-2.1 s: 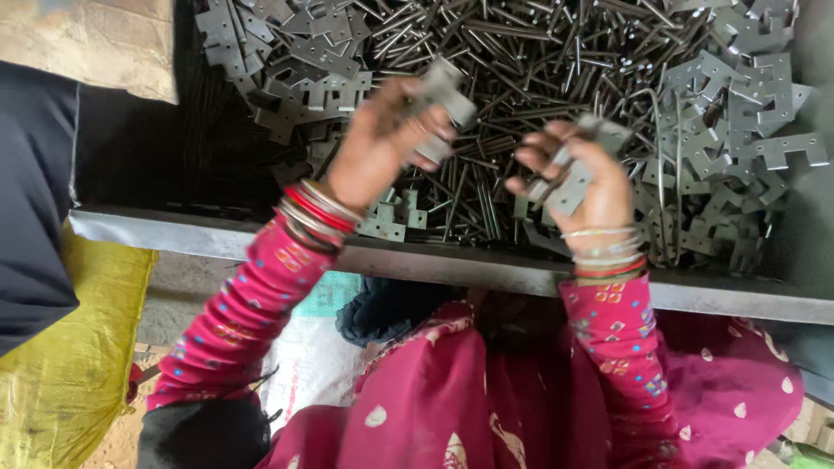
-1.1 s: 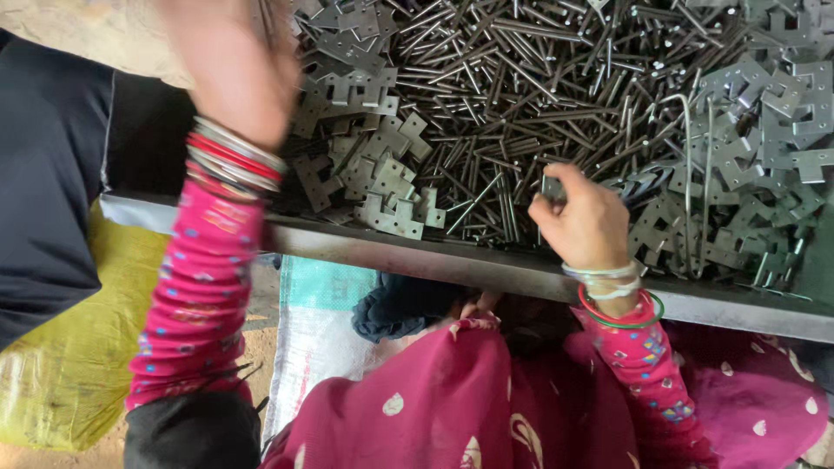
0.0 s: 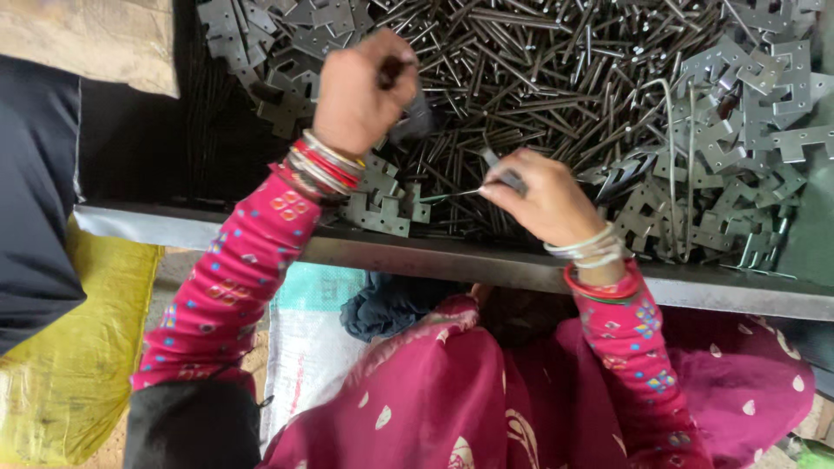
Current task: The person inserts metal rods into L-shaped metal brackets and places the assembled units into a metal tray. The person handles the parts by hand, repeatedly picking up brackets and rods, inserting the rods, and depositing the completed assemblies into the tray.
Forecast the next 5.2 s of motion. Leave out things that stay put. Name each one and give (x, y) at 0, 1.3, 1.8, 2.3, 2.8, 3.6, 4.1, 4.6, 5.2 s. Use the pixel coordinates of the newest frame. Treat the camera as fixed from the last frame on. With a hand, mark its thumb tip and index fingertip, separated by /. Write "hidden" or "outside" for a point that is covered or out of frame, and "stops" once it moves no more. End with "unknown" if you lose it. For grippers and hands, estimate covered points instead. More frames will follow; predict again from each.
notched metal hinge plate: hidden (550, 237) (675, 151) (519, 216) (643, 170) hidden hidden hidden hidden
notched metal hinge plate: (412, 206) (412, 206) (424, 213) (432, 203) (430, 137) hidden hidden hidden hidden
notched metal hinge plate: hidden hidden hidden hidden hidden (627, 182) (613, 174) (681, 141) (574, 117)
left hand: (410, 75)/(404, 53) outside (412, 209)/(422, 192) (430, 211)/(434, 184) (401, 99)/(411, 96) (282, 57)/(283, 31) (180, 18)/outside (374, 174)/(372, 158) (377, 217)/(387, 154)
right hand: (494, 189)/(500, 180) (547, 249)/(554, 232) (727, 205)/(711, 165) (526, 222)/(521, 200) (600, 172)/(599, 168) (596, 176)/(624, 158) (600, 196)/(634, 184) (665, 177)/(703, 141) (635, 143)/(644, 132)

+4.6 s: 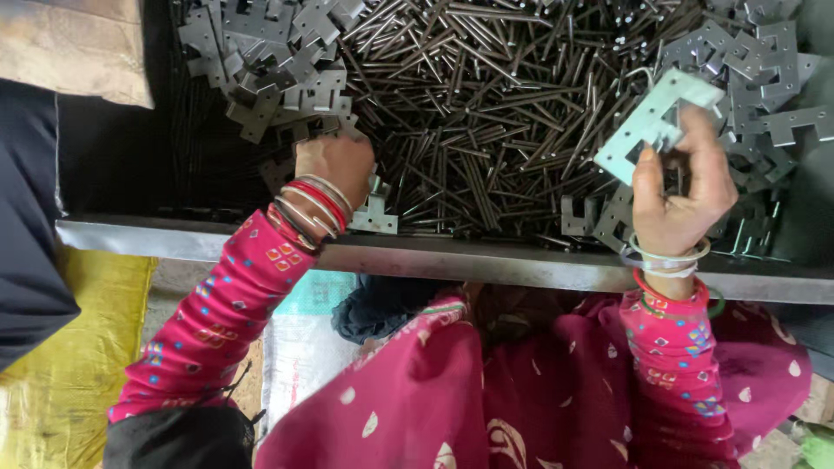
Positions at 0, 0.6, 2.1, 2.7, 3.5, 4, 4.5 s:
notched metal hinge plate: (655, 124) (541, 106) (541, 106) (541, 106) (533, 104) (608, 86) (434, 169)
notched metal hinge plate: hidden (330, 139) (373, 128) (357, 93) hidden hidden hidden
notched metal hinge plate: hidden hidden (586, 133) (542, 158) hidden hidden hidden
left hand: (359, 175)/(355, 158) (365, 218)/(369, 154) (380, 131)/(357, 96) (340, 111)/(351, 79) unknown
right hand: (649, 161)/(686, 123) (616, 129)/(625, 117) (553, 128)/(552, 126) (522, 145)/(504, 129) (531, 141)/(519, 113) (636, 111)/(642, 83) (439, 188)/(444, 167)

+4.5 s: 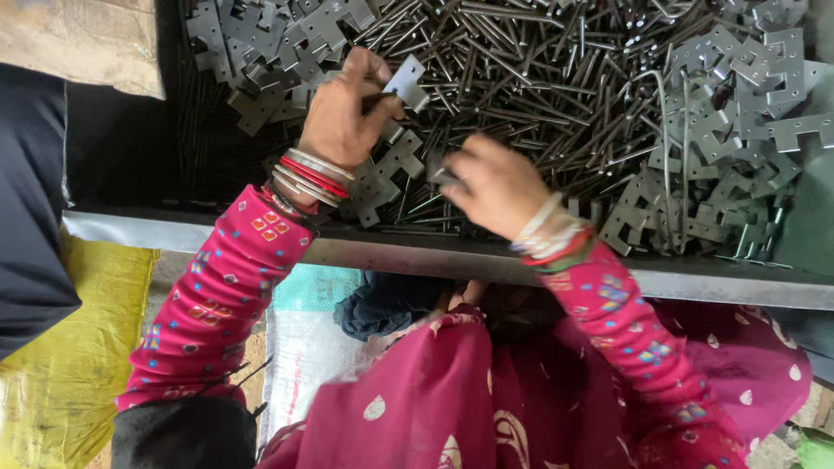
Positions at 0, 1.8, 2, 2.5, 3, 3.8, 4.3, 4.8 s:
notched metal hinge plate: (388, 169) (388, 169) (408, 157) (427, 142) (450, 98) (506, 130) hidden hidden
notched metal hinge plate: hidden (586, 212) (585, 209) (645, 120) (567, 169) (507, 139) hidden hidden
left hand: (394, 101)/(379, 80) (346, 93)/(340, 49) (397, 164)/(382, 148) (411, 160)/(400, 146) (408, 96)/(411, 82) (484, 172)/(483, 118) unknown
right hand: (446, 191)/(450, 169) (579, 226)/(572, 186) (576, 225)/(575, 185) (678, 136)/(682, 125) (562, 185)/(566, 170) (486, 179)/(497, 131) (628, 216)/(657, 222) (637, 182)/(634, 202)

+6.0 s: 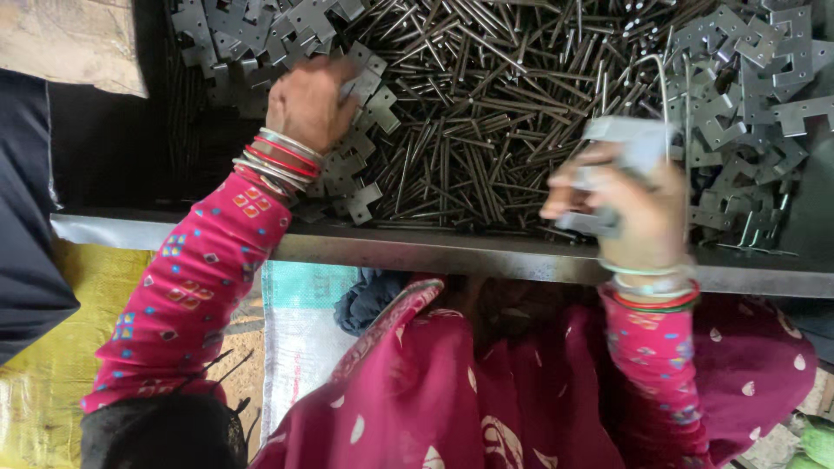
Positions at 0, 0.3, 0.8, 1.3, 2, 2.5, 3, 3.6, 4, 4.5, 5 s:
notched metal hinge plate: (618, 167) (488, 195) (603, 147) (571, 164) (434, 139) hidden hidden hidden hidden hidden hidden
notched metal hinge plate: (362, 73) (358, 82) (399, 85) (359, 49) (425, 159) hidden hidden hidden hidden hidden hidden
thin metal rod: hidden hidden (546, 163) (561, 155) hidden hidden hidden hidden hidden hidden hidden
notched metal hinge plate: hidden hidden hidden hidden hidden (628, 206) (589, 166) (585, 191) (583, 192) (607, 208) (671, 149)
notched metal hinge plate: hidden hidden hidden hidden (362, 98) (362, 98) (362, 98) (378, 93) (374, 102) (403, 134) (378, 76)
left hand: (358, 104)/(355, 74) (361, 115)/(332, 69) (383, 91)/(377, 83) (351, 42)/(354, 25) (414, 163)/(420, 120) unknown
right hand: (598, 172)/(586, 175) (484, 214)/(503, 197) (559, 157)/(574, 157) (557, 151)/(531, 132) (590, 200)/(620, 182) (644, 194)/(654, 191) (625, 179)/(645, 149) (610, 179)/(612, 152) (584, 196)/(585, 146) (604, 182)/(633, 165) (643, 169)/(625, 145)

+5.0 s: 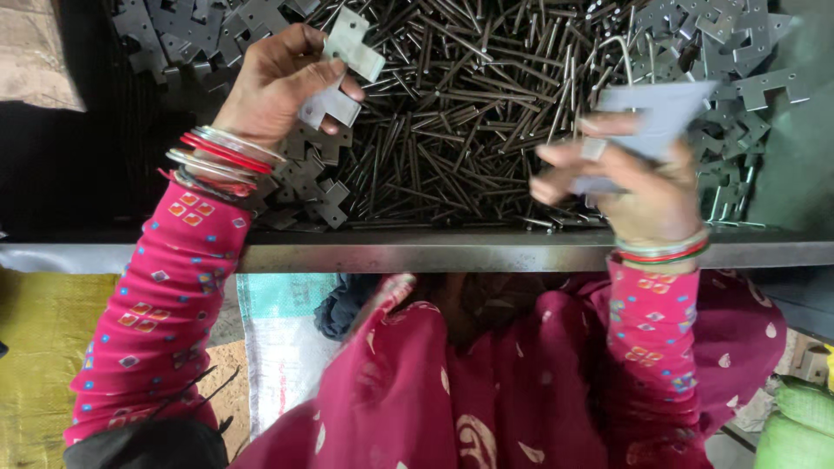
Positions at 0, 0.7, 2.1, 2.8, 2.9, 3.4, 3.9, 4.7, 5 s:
notched metal hinge plate: hidden hidden (615, 157) (551, 193) (536, 203) (694, 155) (448, 148) hidden hidden
notched metal hinge plate: hidden hidden hidden (339, 104) (339, 101) (320, 78) (434, 142) hidden hidden
thin metal rod: hidden hidden hidden hidden (527, 216) (649, 151) hidden hidden hidden
notched metal hinge plate: hidden hidden hidden hidden hidden hidden hidden (610, 195) (612, 170)
right hand: (615, 151)/(597, 128) (618, 107)/(603, 105) (621, 169)/(636, 152) (540, 218)/(550, 202) (535, 222)/(540, 201) (730, 129)/(686, 127) (457, 190)/(472, 119) (624, 212)/(613, 188) (679, 175)/(677, 143)

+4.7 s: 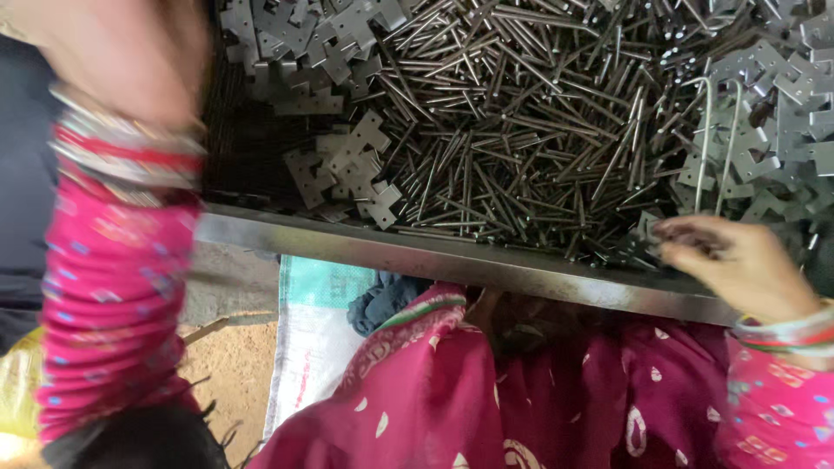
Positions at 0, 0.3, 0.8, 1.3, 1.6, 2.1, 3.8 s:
notched metal hinge plate: (658, 234) (666, 209) (770, 209) (517, 188) (521, 187) (639, 157) hidden
notched metal hinge plate: hidden hidden hidden (362, 55) (427, 104) (442, 86) (435, 99)
right hand: (672, 253)/(662, 227) (737, 222)/(739, 190) (804, 202)/(772, 195) (513, 211)/(532, 189) (526, 210)/(539, 190) (591, 163)/(595, 158) (644, 240)/(665, 206)

